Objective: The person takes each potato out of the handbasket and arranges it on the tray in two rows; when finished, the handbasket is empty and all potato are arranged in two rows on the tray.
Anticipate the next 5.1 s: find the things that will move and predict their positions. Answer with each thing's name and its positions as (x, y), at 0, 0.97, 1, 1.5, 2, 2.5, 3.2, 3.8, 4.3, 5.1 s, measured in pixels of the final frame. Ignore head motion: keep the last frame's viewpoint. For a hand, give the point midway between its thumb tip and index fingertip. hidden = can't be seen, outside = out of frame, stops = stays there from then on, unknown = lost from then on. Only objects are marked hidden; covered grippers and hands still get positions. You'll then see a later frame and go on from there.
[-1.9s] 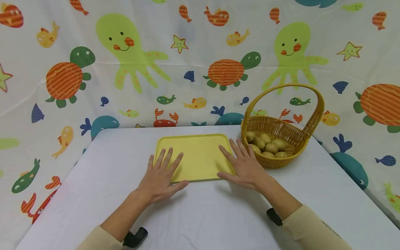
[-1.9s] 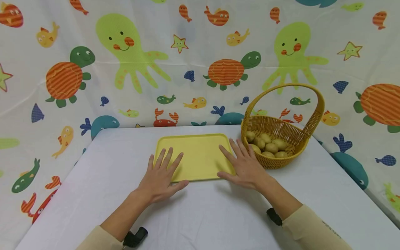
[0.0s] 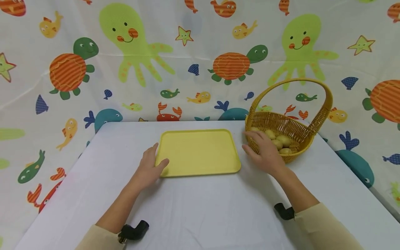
small brown potato: hidden hidden hidden (270, 149) (270, 149) (268, 139) (250, 128) (226, 126) (212, 125) (187, 131)
right hand: (241, 140) (261, 145) (261, 145) (266, 150) (266, 149) (266, 135) (250, 124) (226, 121) (211, 121) (186, 126)

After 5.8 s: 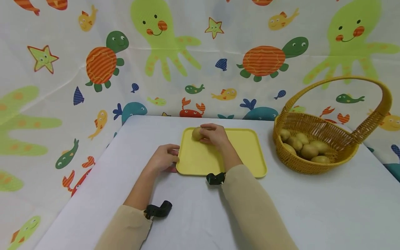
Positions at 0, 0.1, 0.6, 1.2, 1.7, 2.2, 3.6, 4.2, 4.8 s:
right hand: (197, 127) (196, 127) (195, 128) (194, 129) (194, 131) (201, 127) (244, 119) (272, 121) (288, 130)

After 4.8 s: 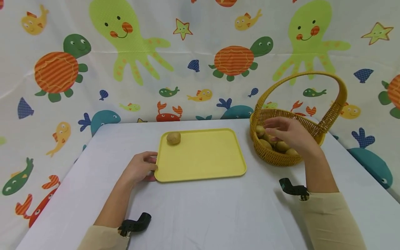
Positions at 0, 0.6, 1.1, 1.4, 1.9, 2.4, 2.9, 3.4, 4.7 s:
oval yellowish potato: (270, 138) (271, 139) (271, 140) (271, 140) (271, 140) (272, 139) (266, 138) (268, 128) (234, 119)
right hand: (262, 127) (261, 141) (261, 144) (262, 145) (263, 145) (261, 144) (263, 137) (268, 127) (234, 118)

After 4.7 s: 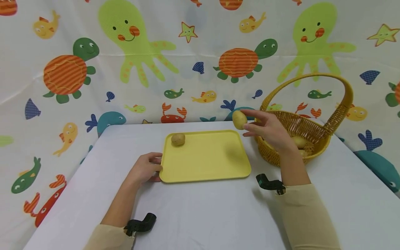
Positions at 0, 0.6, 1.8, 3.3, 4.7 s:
oval yellowish potato: (239, 120) (216, 123) (195, 140) (193, 142) (193, 142)
right hand: (239, 119) (215, 120) (190, 137) (204, 123) (267, 122)

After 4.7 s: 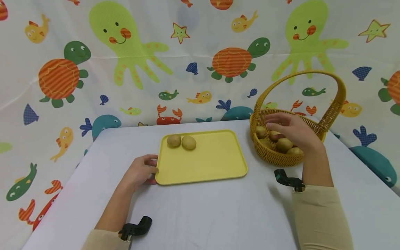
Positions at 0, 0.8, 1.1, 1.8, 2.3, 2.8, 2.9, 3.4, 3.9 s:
oblong yellowish potato: (265, 143) (265, 143) (265, 143) (264, 140) (265, 131) (265, 122) (265, 119) (250, 117) (226, 120)
right hand: (262, 121) (260, 138) (259, 141) (259, 139) (261, 129) (265, 118) (265, 116) (249, 113) (224, 117)

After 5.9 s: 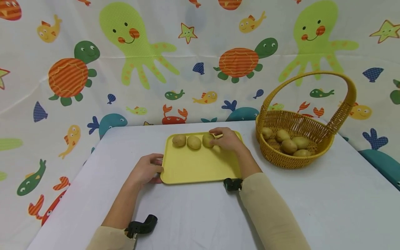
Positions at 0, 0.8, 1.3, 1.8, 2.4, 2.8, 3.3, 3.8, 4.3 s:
right hand: (206, 137) (219, 124) (235, 120) (253, 119) (268, 119) (262, 125) (262, 131) (262, 129) (266, 124)

